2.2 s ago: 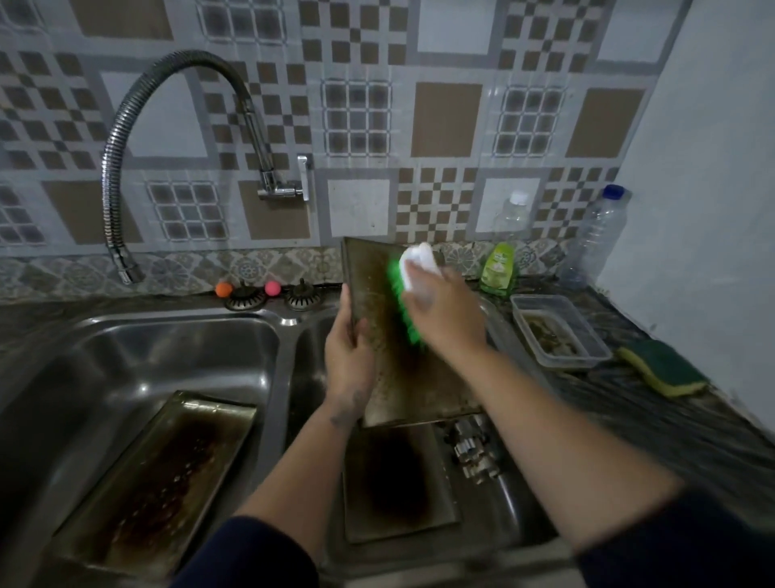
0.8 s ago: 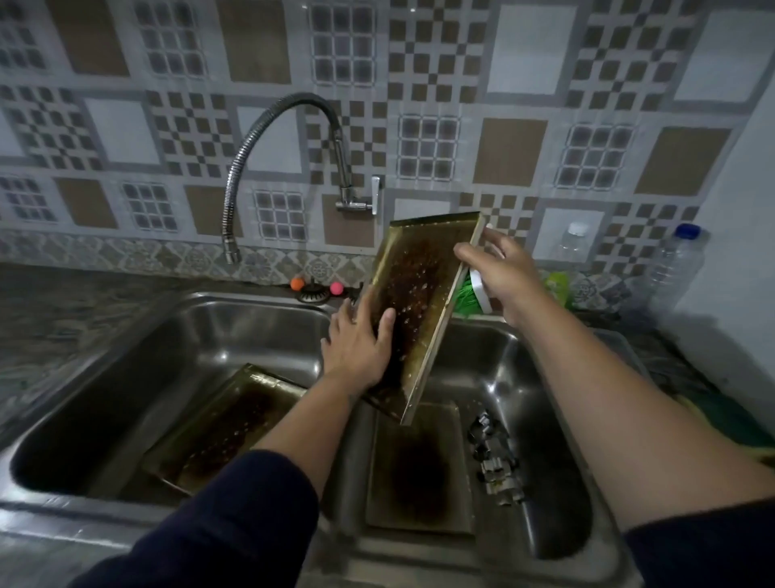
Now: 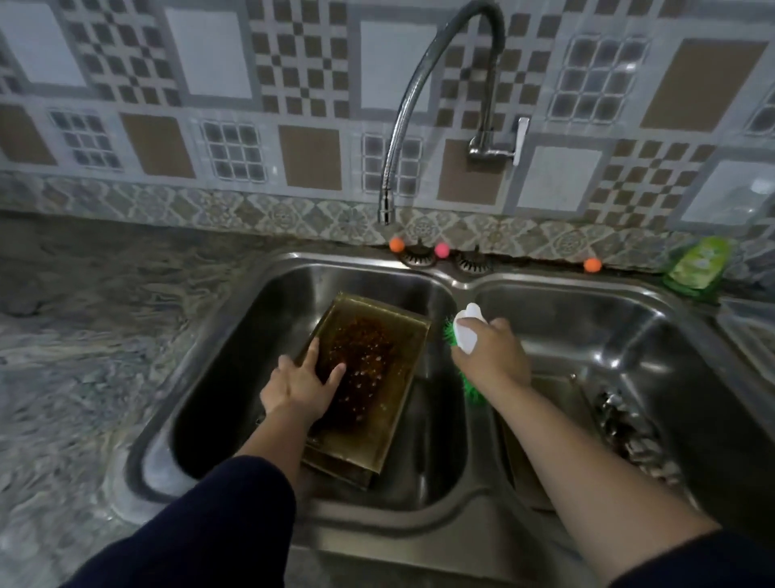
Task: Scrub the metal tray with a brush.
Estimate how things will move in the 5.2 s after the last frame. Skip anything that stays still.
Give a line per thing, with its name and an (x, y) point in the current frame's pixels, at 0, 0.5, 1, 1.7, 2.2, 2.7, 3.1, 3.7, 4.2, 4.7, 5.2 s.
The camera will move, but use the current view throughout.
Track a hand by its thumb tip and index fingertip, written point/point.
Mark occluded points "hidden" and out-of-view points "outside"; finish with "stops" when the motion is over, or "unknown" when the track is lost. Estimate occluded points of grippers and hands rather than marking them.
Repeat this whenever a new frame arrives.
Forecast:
white scrub brush with green bristles: (466, 342) (462, 337) (464, 341) (674, 360) outside (763, 326) (708, 308) (575, 286) (617, 268) (677, 264) (702, 265)
dark stained metal tray: (361, 378) (356, 404) (361, 402) (332, 395) stops
metal tray with brown stained center: (551, 430) (551, 430) (551, 430) (551, 430) (551, 430) (554, 429) (577, 414) (591, 335) (608, 319) (652, 295) (669, 295)
left hand: (343, 361)/(311, 332) (331, 400)/(315, 366) (350, 380)/(347, 361) (537, 405)/(536, 391) (503, 438)/(489, 416) (527, 415)/(502, 395) (549, 391)/(545, 350) (534, 321)/(555, 288) (554, 309)/(552, 258) (613, 299)/(606, 248) (666, 334)/(678, 274)
right hand: (454, 342)/(460, 316) (450, 341)/(457, 313) (452, 353)/(459, 317) (655, 359)/(671, 305) outside (764, 332)/(767, 292) (707, 330)/(722, 269) (594, 311)/(582, 250) (636, 303)/(635, 240) (674, 264)/(686, 214) (674, 248)/(725, 218)

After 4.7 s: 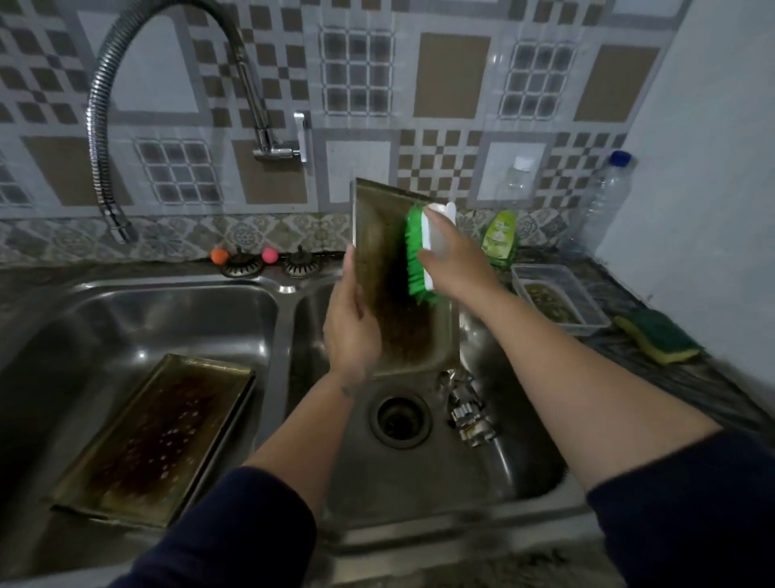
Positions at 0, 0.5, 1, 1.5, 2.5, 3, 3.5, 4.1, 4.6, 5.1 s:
white scrub brush with green bristles: (426, 249) (434, 247) (492, 284) (490, 304) (372, 323) (447, 317) (442, 222) (367, 237) (264, 339) (278, 336)
metal tray with brown stained center: (402, 281) (415, 279) (433, 313) (402, 349) (362, 284) (382, 289) (403, 224) (305, 306) (194, 404) (204, 433)
left hand: (367, 291)/(352, 243) (409, 316)/(401, 260) (392, 297)/(380, 272) (356, 313)/(360, 275) (314, 263)/(302, 227) (349, 255)/(336, 214) (423, 272)/(423, 205) (273, 282)/(242, 255) (143, 380)/(116, 351) (160, 413)/(133, 386)
right hand: (421, 249)/(426, 202) (397, 237)/(453, 202) (447, 267)/(476, 217) (462, 305)/(493, 261) (365, 351)/(359, 298) (435, 333)/(439, 288) (408, 181)/(446, 165) (350, 210)/(340, 210) (247, 351)/(252, 311) (266, 344)/(275, 304)

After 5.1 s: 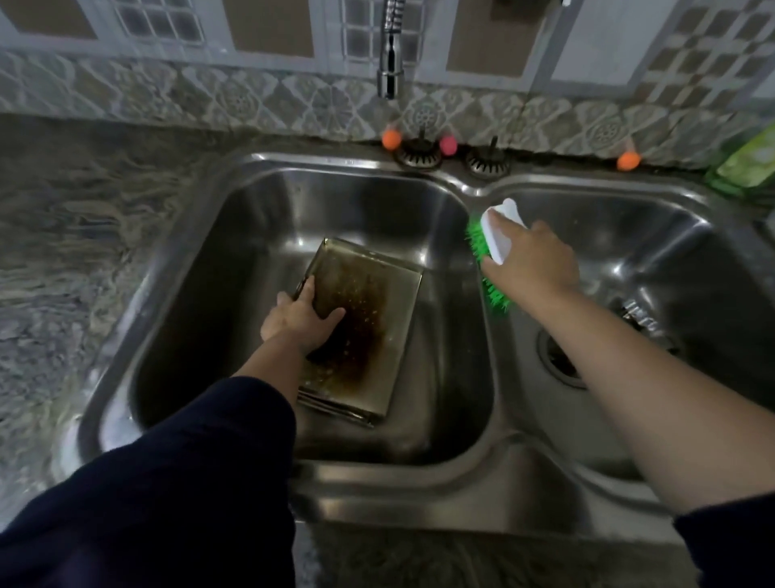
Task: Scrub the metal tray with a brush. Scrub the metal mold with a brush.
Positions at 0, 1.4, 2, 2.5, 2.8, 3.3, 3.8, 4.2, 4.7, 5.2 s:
white scrub brush with green bristles: (495, 246) outside outside outside outside (712, 250) (725, 245) (737, 253) (753, 239) (736, 234)
metal tray with brown stained center: (355, 330) (334, 326) stops
rounded metal cookie mold: (707, 365) (707, 365) (656, 340) (651, 330) (707, 287) (672, 266) (646, 244) (687, 257) (695, 237) (695, 242)
left hand: (343, 307)/(308, 275) (720, 353)/(682, 321) (642, 340)/(639, 338) (647, 322)/(628, 316) (708, 252)/(684, 280) (649, 233)/(658, 241) (661, 255)/(628, 243) (687, 276)/(659, 224) (669, 215)/(691, 228) (673, 213)/(677, 230)
right hand: (483, 254)/(494, 206) outside outside outside outside (708, 261)/(727, 203) (731, 247)/(752, 187) (733, 265)/(748, 204) (736, 264)/(765, 201) (738, 261)/(741, 197)

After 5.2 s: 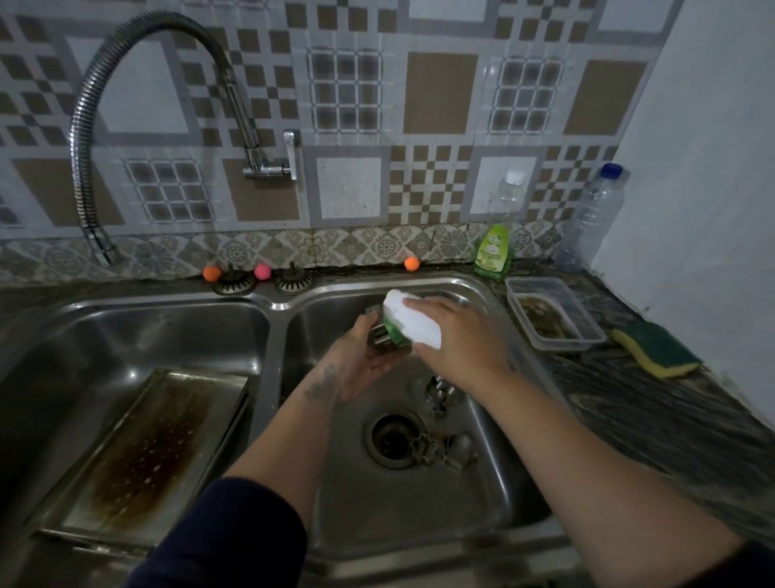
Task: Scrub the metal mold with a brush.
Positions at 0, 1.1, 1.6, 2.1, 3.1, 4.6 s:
white scrub brush with green bristles: (411, 321) (360, 317) (263, 361) (256, 361) (555, 286) (428, 332)
rounded metal cookie mold: (381, 332) (312, 349) (182, 410) (185, 432) (178, 435) (178, 435)
figure-shaped metal cookie mold: (440, 393) (440, 393) (440, 393) (440, 393) (440, 393) (379, 347)
left hand: (377, 311)/(397, 321) (341, 347)/(311, 344) (199, 422)/(174, 396) (193, 443)/(175, 415) (440, 388)/(432, 371) (399, 366)/(380, 338)
right hand: (418, 341)/(405, 295) (354, 304)/(363, 284) (259, 371)/(262, 325) (251, 376)/(263, 333) (550, 295)/(563, 261) (426, 355)/(424, 309)

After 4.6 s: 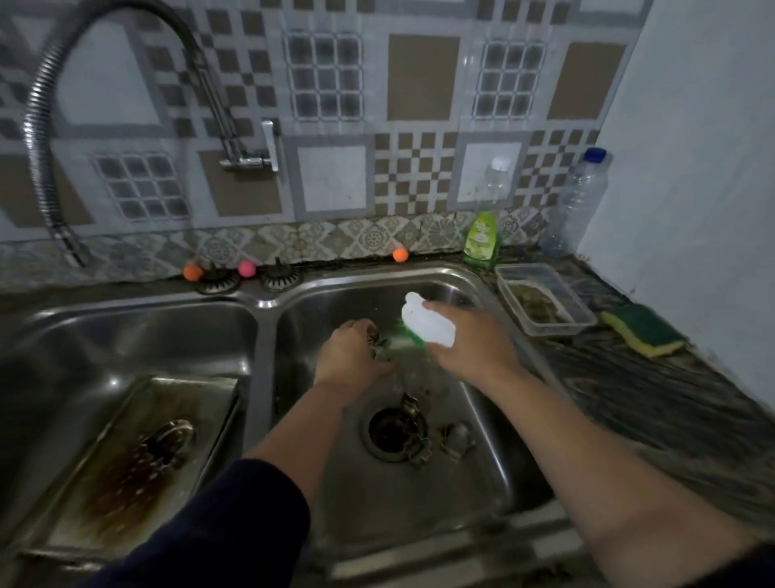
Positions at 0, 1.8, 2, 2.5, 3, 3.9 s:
white scrub brush with green bristles: (425, 323) (395, 315) (409, 309) (401, 303) (286, 319) (235, 358)
figure-shaped metal cookie mold: (375, 339) hidden (365, 325) (367, 336) (262, 358) (111, 449)
left hand: (397, 358)/(376, 331) (362, 310)/(383, 310) (359, 304)/(371, 296) (355, 320)/(364, 303) (267, 338)/(277, 325) (129, 468)/(131, 422)
right hand: (424, 346)/(420, 299) (395, 338)/(395, 286) (407, 321)/(408, 275) (403, 314)/(401, 271) (285, 342)/(285, 293) (236, 383)/(239, 335)

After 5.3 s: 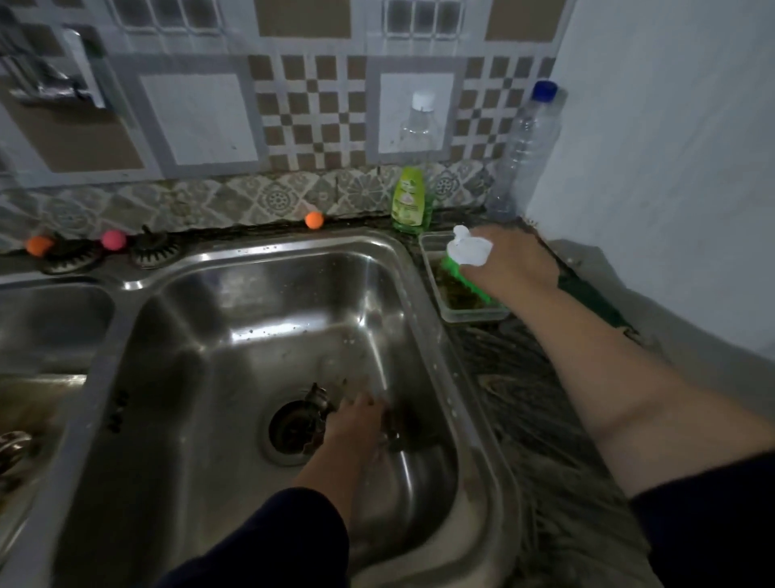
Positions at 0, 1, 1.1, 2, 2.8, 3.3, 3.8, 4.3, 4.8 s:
white scrub brush with green bristles: (467, 257) (278, 334) (271, 322) (157, 330) (179, 320) outside (4, 382) (34, 372) (50, 375)
small open metal cookie mold: (385, 427) (258, 345) (232, 342) hidden (152, 343) outside outside outside hidden
left hand: (376, 441)/(383, 403) (244, 312)/(280, 318) (220, 316)/(256, 320) (151, 319)/(205, 319) (176, 356)/(167, 329) (7, 388)/outside outside (10, 423)/outside outside
right hand: (457, 249)/(463, 231) (273, 357)/(280, 302) (260, 347)/(274, 292) (155, 355)/(168, 290) (175, 346)/(179, 284) outside (2, 415)/(16, 344) (28, 405)/(44, 338) (39, 408)/(67, 340)

